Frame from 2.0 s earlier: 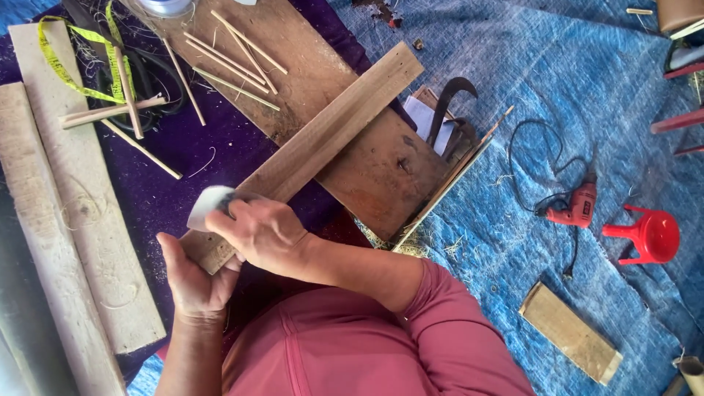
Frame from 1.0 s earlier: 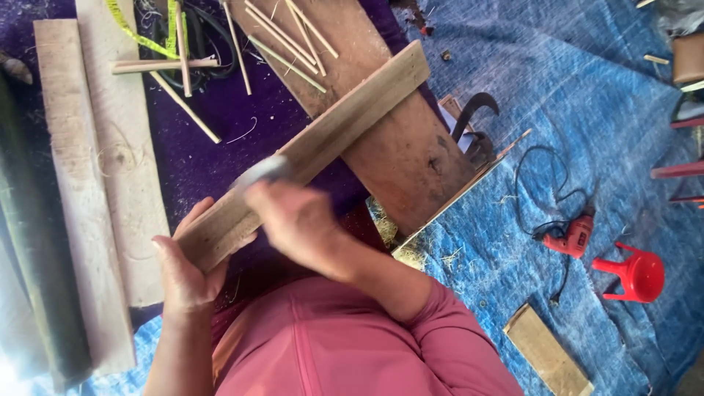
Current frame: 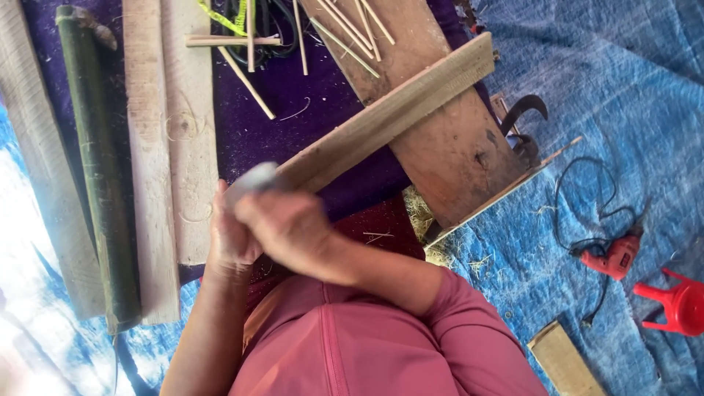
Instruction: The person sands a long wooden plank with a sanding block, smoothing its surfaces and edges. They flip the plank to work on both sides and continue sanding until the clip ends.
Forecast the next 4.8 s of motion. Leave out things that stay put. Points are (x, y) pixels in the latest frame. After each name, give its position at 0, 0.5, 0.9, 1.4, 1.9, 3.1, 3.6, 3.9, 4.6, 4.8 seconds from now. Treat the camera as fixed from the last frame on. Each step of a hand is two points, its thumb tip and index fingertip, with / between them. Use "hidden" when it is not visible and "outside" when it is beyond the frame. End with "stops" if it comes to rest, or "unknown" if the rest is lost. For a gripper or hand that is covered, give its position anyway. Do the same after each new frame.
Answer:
long wooden plank with small pegs: (361, 134) (365, 119) (365, 125) (357, 127) (356, 136) (333, 130) (342, 140) (345, 139) (361, 135) (352, 140)
piece of sandpaper: (253, 183) (244, 193) (336, 124) (365, 108) (364, 110) (286, 145) (398, 82) (353, 96) (341, 129) (465, 45)
left hand: (217, 183)/(261, 171) (228, 181)/(259, 162) (242, 180)/(275, 157) (246, 189)/(276, 161) (239, 189)/(269, 167) (263, 169)/(257, 149) (236, 192)/(265, 169) (240, 188)/(261, 164) (242, 185)/(271, 168) (249, 189)/(265, 173)
right hand: (245, 217)/(247, 217) (240, 219)/(240, 222) (325, 145)/(328, 142) (347, 128)/(343, 123) (346, 131)/(345, 124) (290, 165)/(286, 154) (375, 99)/(375, 81) (343, 113)/(364, 97) (345, 138)/(343, 131) (432, 69)/(439, 55)

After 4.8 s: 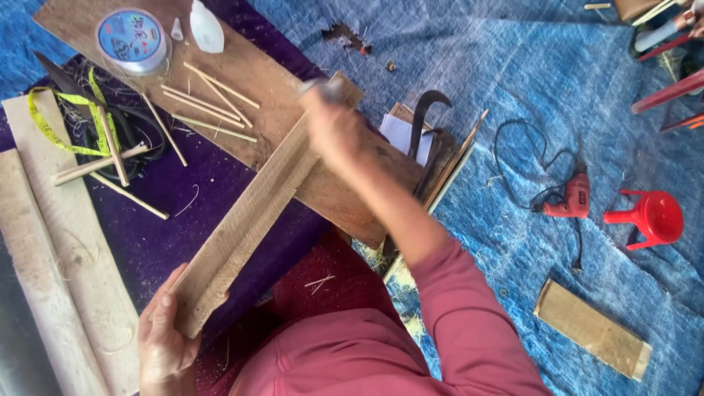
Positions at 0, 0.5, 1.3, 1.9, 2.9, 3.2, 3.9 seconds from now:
piece of sandpaper: (321, 89) (347, 55) (284, 139) (317, 79) (341, 177) (384, 191) (363, 185)
left hand: (166, 296)/(186, 269) (162, 297)/(180, 273) (164, 292)/(189, 267) (159, 296)/(189, 267) (142, 306)/(172, 276) (130, 286)/(180, 272) (129, 316)/(189, 274)
right hand: (304, 118)/(303, 105) (333, 73)/(325, 59) (274, 146)/(290, 174) (316, 111)/(304, 96) (326, 197)/(327, 191) (385, 196)/(385, 183) (358, 189)/(359, 184)

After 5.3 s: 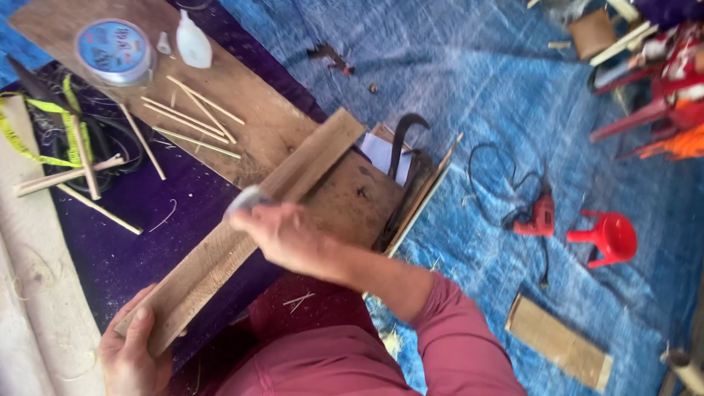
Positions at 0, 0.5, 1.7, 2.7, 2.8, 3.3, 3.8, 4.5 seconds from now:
long wooden plank with small pegs: (244, 229) (248, 210) (243, 209) (248, 221) (248, 216) (249, 220) (256, 213) (249, 220)
piece of sandpaper: (246, 204) (306, 117) (347, 110) (282, 175) (300, 149) (352, 114) (381, 115) (375, 106)
left hand: (145, 308)/(156, 288) (141, 302)/(150, 286) (142, 304)/(150, 289) (143, 302)/(150, 288) (144, 302)/(149, 289) (149, 302)/(153, 289) (160, 312)/(154, 277) (169, 319)/(155, 294)
right hand: (263, 206)/(247, 203) (301, 140)/(293, 149) (344, 133)/(332, 133) (291, 175)/(282, 178) (305, 165)/(295, 159) (347, 135)/(333, 125) (384, 128)/(379, 106) (382, 124)/(373, 113)

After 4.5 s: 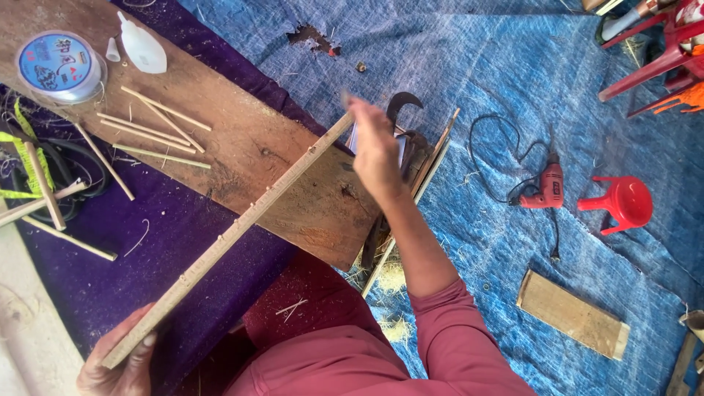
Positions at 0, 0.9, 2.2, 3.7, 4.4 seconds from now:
piece of sandpaper: (350, 105) (338, 102) (270, 204) (320, 165) (255, 222)
right hand: (360, 122)/(348, 112) (335, 118)/(334, 128) (275, 195)/(282, 202) (327, 178)/(318, 171) (258, 228)/(262, 227)

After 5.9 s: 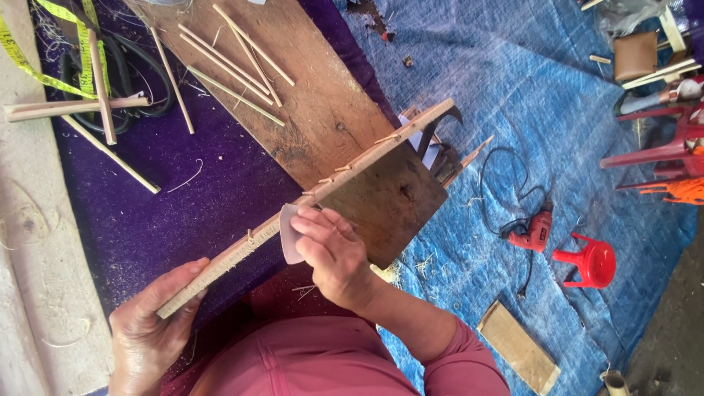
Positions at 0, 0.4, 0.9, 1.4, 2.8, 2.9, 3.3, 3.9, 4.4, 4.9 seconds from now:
long wooden plank with small pegs: (308, 205) (307, 205) (311, 206) (311, 205) (376, 174) (360, 180) (343, 180) (325, 180) (315, 167) (311, 180)
piece of sandpaper: (292, 232) (312, 207) (288, 230) (249, 266) (268, 282) (255, 296) (366, 223) (347, 256) (331, 281) (398, 272)
left hand: (207, 293)/(199, 270) (205, 293)/(199, 270) (209, 291)/(202, 270) (209, 291)/(202, 271) (278, 255)/(282, 232) (275, 258)/(280, 233) (256, 261)/(254, 234) (244, 256)/(239, 231) (209, 242)/(181, 212) (306, 298)/(307, 284)
right hand: (306, 227)/(310, 240) (321, 213)/(319, 226) (291, 249)/(285, 259) (272, 267)/(266, 276) (287, 282)/(282, 282) (280, 292)/(277, 295) (377, 236)/(371, 236) (367, 263)/(365, 266) (352, 284)/(342, 284) (414, 274)/(413, 277)

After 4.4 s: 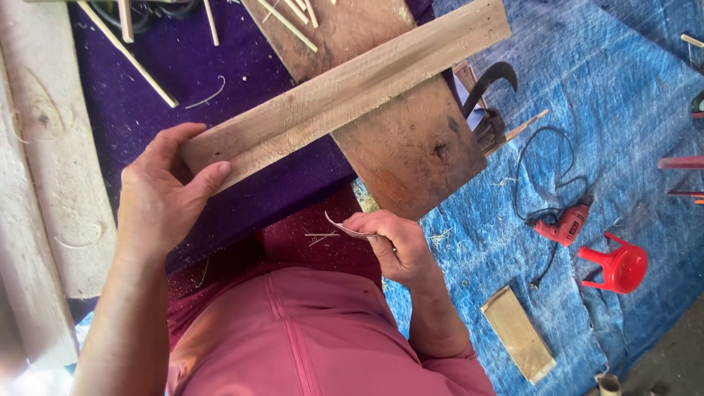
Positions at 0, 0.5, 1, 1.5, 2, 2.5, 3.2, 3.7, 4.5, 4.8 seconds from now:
piece of sandpaper: (348, 227) (422, 230) (427, 231) (436, 241) (494, 238) (513, 243) (482, 238) (494, 244) (474, 208) (436, 175)
left hand: (225, 164)/(199, 127) (318, 244)/(321, 231) (193, 301)/(193, 293) (222, 261)/(211, 256) (356, 274)/(348, 265) (185, 263)/(173, 266) (94, 124)/(37, 120) (145, 151)/(142, 159) unknown
right hand: (370, 233)/(359, 231) (439, 235)/(437, 238) (447, 238)/(442, 234) (452, 249)/(451, 247) (501, 241)/(498, 240) (521, 255)/(528, 249) (495, 246)/(495, 234) (510, 262)/(506, 256) (490, 226)/(491, 212) (453, 191)/(452, 176)

